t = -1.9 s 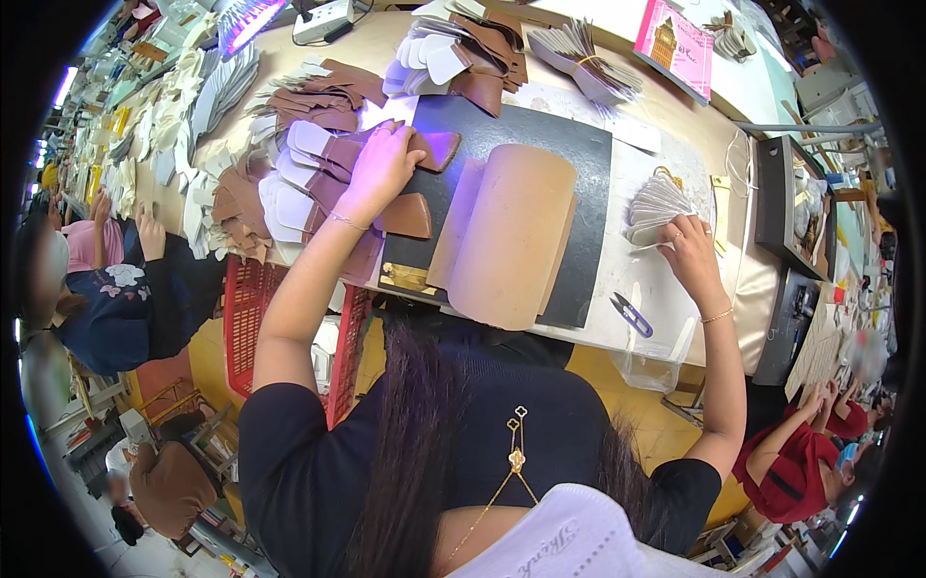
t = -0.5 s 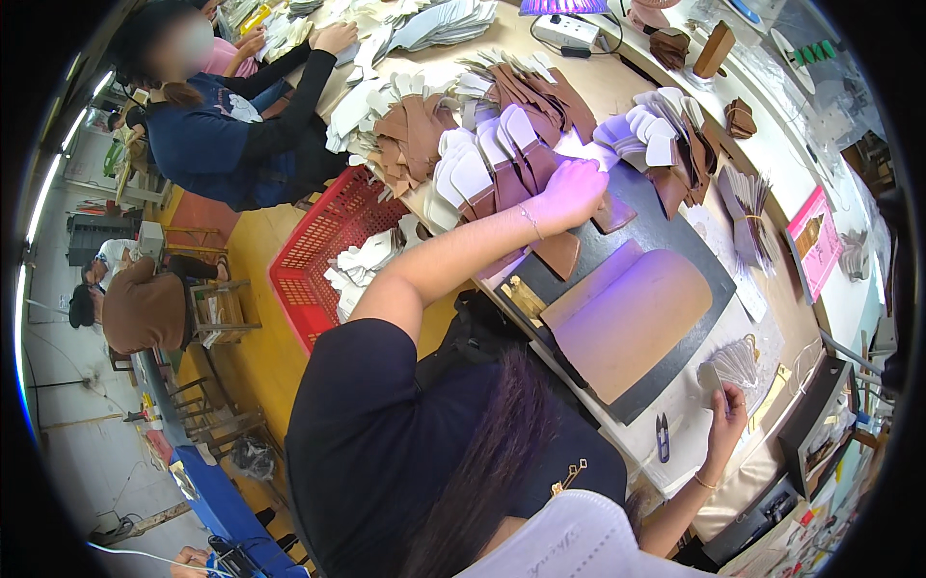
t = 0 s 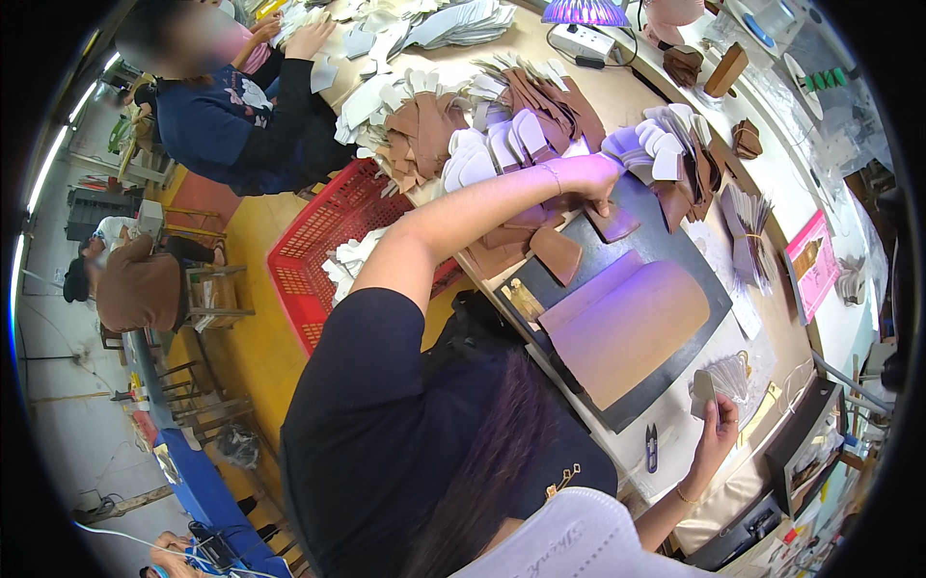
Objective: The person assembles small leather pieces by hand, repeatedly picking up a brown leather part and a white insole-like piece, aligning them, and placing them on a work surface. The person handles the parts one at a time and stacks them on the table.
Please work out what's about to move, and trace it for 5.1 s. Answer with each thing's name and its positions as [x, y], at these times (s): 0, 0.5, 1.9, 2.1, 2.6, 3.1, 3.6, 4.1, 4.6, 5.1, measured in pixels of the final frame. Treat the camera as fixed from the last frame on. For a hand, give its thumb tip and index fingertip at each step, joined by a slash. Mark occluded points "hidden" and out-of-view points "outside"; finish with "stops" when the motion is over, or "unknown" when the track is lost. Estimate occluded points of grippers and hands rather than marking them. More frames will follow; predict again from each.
brown leather piece: [613, 221] [615, 223] [639, 351] [640, 350] [636, 352] [631, 343] [642, 345] [638, 346] [635, 347] [649, 340]
white insole-shaped piece: [703, 392] [720, 420] [708, 366] [700, 353] [701, 362] [653, 359] [636, 357] [635, 357] [632, 357] [644, 346]
left hand: [600, 219]/[596, 198] [605, 212]/[603, 205] [635, 338]/[616, 341] [633, 332]/[616, 338] [630, 334]/[613, 339] [630, 293]/[605, 329] [631, 298]/[609, 332] unknown
right hand: [711, 402]/[713, 396] [738, 423]/[741, 414] [707, 383]/[715, 377] [700, 374]/[710, 366] [705, 383]/[720, 374] [669, 373]/[683, 368] [649, 367]/[664, 364] [648, 366]/[661, 363] [642, 366]/[663, 362] [616, 377]/[670, 340]

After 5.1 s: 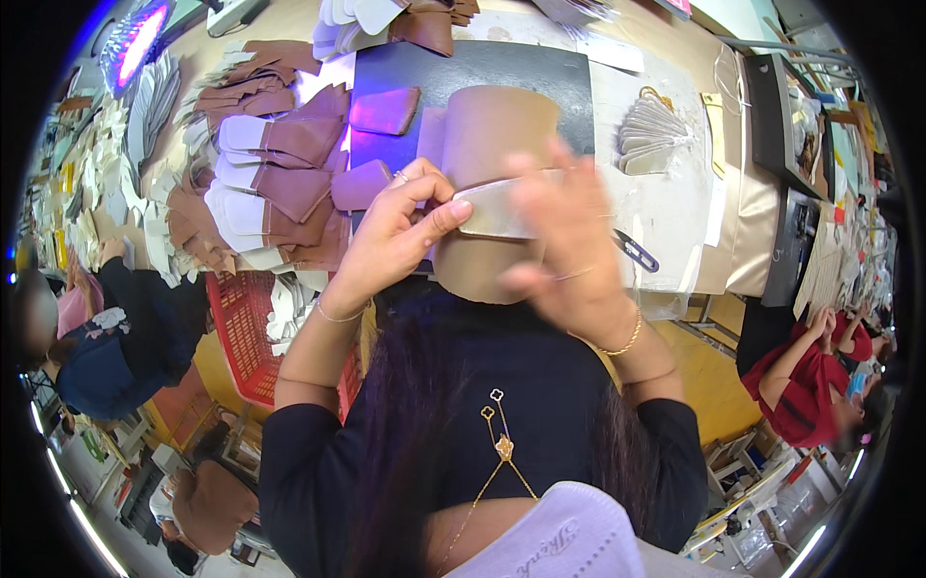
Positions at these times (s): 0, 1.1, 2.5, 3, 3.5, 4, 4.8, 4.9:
white insole-shaped piece: [501, 208] [549, 79] stops
brown leather piece: [385, 111] [385, 111] [379, 152] [396, 150] [360, 130] [492, 245] stops
white insole-shaped piece: hidden hidden [639, 182] [637, 190] [641, 164] [603, 199] [528, 251] [529, 250]
left hand: [467, 211]/[453, 212] [359, 114]/[348, 88] [353, 147]/[346, 146] [369, 138]/[361, 134] [340, 136]/[337, 129] [476, 208]/[463, 213] [471, 192]/[468, 234] [472, 194]/[467, 235]
right hand: [503, 263]/[519, 182] [561, 75]/[574, 56] [658, 187]/[656, 184] [652, 202]/[649, 178] [667, 189]/[663, 165] [638, 207]/[629, 189] [525, 236]/[537, 233] [525, 235]/[537, 233]

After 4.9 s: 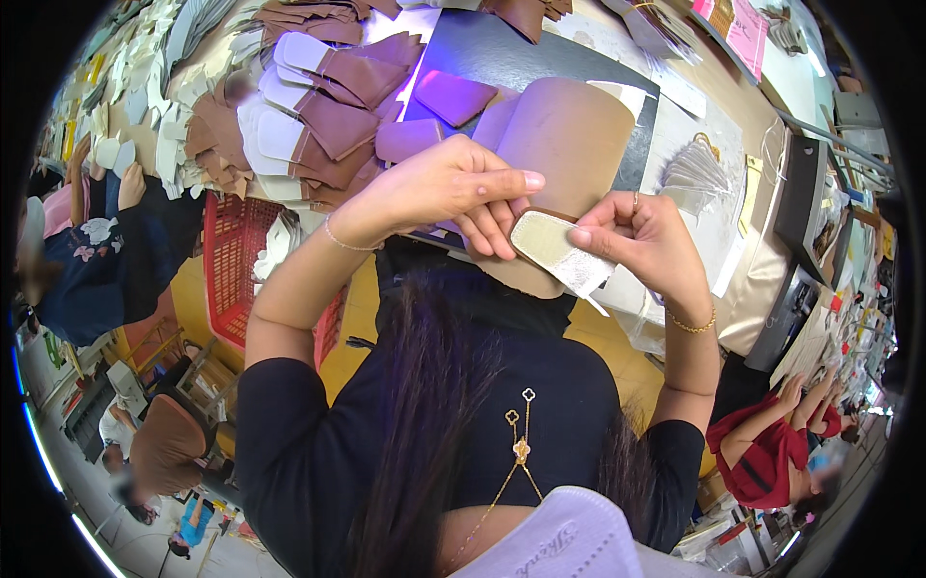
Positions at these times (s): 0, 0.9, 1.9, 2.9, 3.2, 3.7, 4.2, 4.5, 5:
brown leather piece: [543, 237] [544, 240] [541, 217] hidden hidden hidden hidden hidden hidden
white insole-shaped piece: [560, 251] [543, 247] [536, 221] [621, 104] stops
brown leather piece: [408, 140] [408, 140] [408, 140] [408, 140] [408, 140] [417, 145] [411, 146] [419, 149] [506, 219]
white insole-shaped piece: hidden hidden hidden hidden [675, 196] [680, 205] [663, 203] [662, 220] [674, 222]
left hand: [538, 179]/[516, 219] [524, 221]/[511, 221] [519, 194]/[507, 200] [389, 149]/[388, 125] [390, 150]/[384, 127] [397, 149]/[392, 129] [390, 149]/[379, 138] [396, 170]/[386, 162] [481, 189]/[472, 174]
right hand: [573, 235]/[583, 237] [581, 242]/[597, 215] [536, 295]/[586, 184] [661, 132]/[675, 115] [681, 209]/[706, 195] [679, 214]/[691, 205] [667, 220]/[675, 216] [665, 230]/[668, 218] [687, 237]/[687, 217]

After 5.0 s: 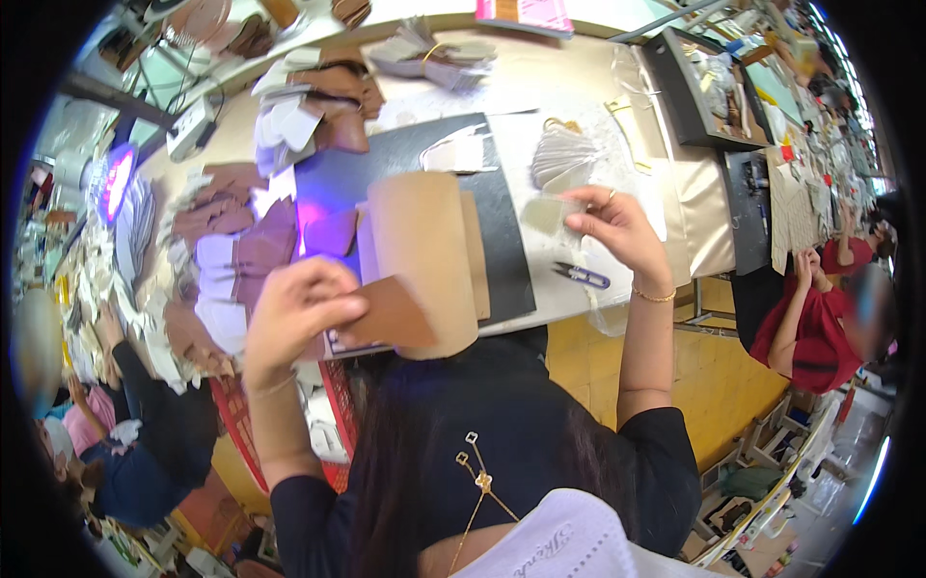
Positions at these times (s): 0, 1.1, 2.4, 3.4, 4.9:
brown leather piece: [388, 314] [447, 277] [433, 281] hidden hidden
white insole-shaped piece: [551, 218] [434, 287] [423, 285] [451, 151] [446, 153]
left hand: [358, 302]/[349, 295] [386, 249]/[399, 288] [407, 283]/[393, 292] [318, 288]/[307, 277] [324, 233]/[322, 217]
right hand: [569, 222]/[561, 205] [439, 265]/[453, 264] [459, 335]/[459, 231] [479, 148]/[480, 125] [586, 210]/[566, 171]

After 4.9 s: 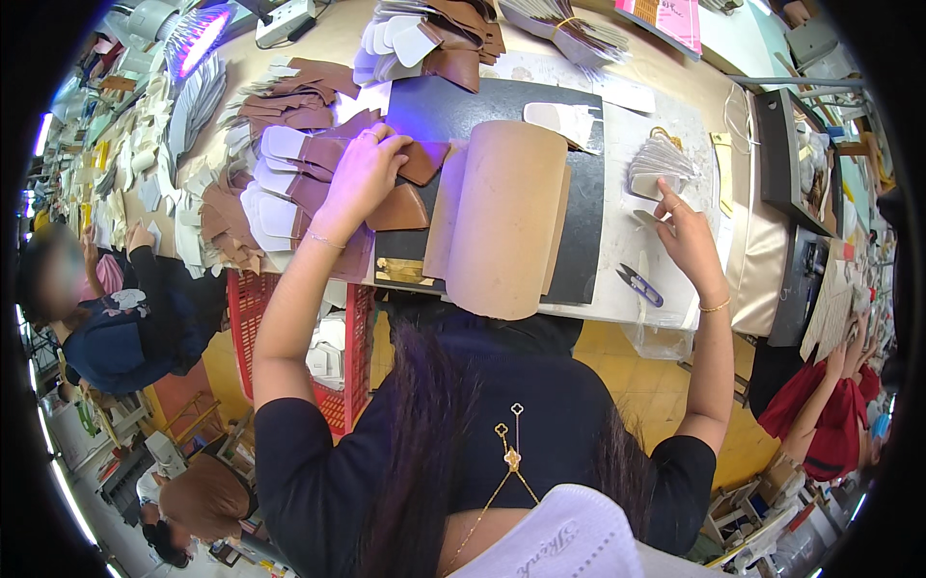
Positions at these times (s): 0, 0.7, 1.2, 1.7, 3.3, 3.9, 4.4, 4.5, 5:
brown leather piece: [421, 162] [421, 162] [412, 160] [516, 222] [512, 231] [519, 226] [525, 222] [536, 213] hidden
white insole-shaped piece: [650, 223] [657, 226] [667, 221] [607, 236] [516, 234] [523, 231] [528, 229] [540, 217] [560, 123]
left hand: [404, 157]/[406, 140] [407, 158]/[401, 148] [402, 190]/[387, 178] [497, 202]/[478, 218] [485, 227]/[478, 231] [472, 211]/[473, 218] [482, 213]/[479, 218] [475, 199]/[476, 205] [384, 216]/[372, 200]
right hand: [664, 226]/[658, 182] [663, 224]/[667, 214] [670, 220]/[668, 204] [622, 219]/[617, 212] [527, 217]/[558, 194] [467, 311]/[455, 209] [570, 258]/[604, 184] [579, 214]/[596, 165] [590, 124]/[601, 108]

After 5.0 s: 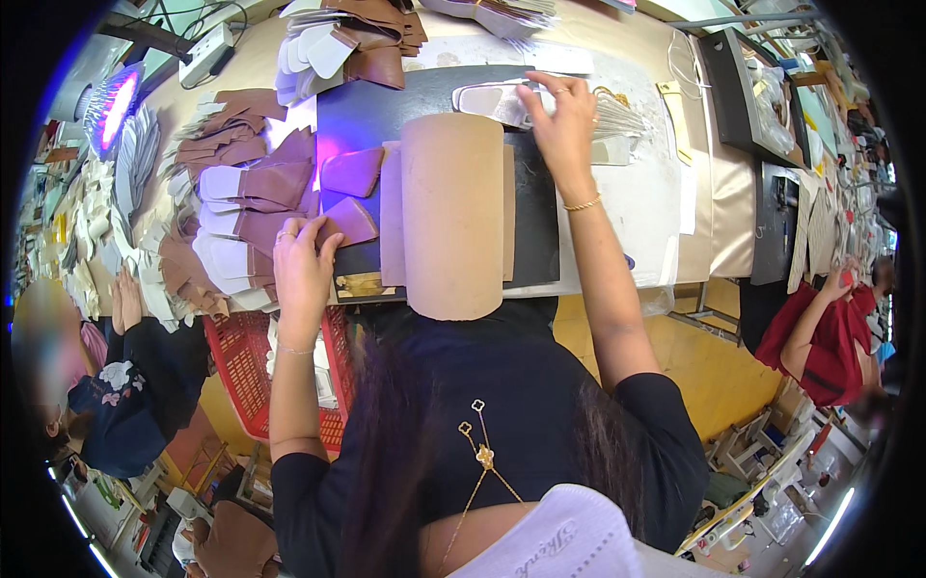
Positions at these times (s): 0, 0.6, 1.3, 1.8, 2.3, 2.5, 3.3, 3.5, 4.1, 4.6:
brown leather piece: [347, 224] [347, 224] [350, 230] [373, 248] [452, 240] [451, 243] [460, 241] [459, 238] [471, 234] [483, 229]
white insole-shaped piece: hidden [598, 152] [600, 151] [598, 178] [582, 218] [505, 235] [472, 243] [465, 240] [445, 241] [486, 234]
white insole-shaped piece: hidden hidden hidden [614, 153] [599, 174] stops
left hand: [334, 234]/[319, 220] [334, 230]/[321, 225] [331, 249]/[321, 254] [343, 253]/[328, 247] [421, 201]/[418, 219] [405, 203]/[413, 228] [425, 228]/[423, 242] [426, 230]/[421, 240] [422, 232]/[418, 242] [439, 231]/[434, 237]
right hand: [528, 97]/[536, 78] [603, 162]/[602, 138] [605, 167]/[608, 156] [602, 196]/[610, 186] [589, 214]/[589, 197] [512, 216]/[513, 206] [470, 226]/[488, 205] [474, 220]/[504, 195] [447, 322]/[418, 221] [533, 240]/[533, 170]

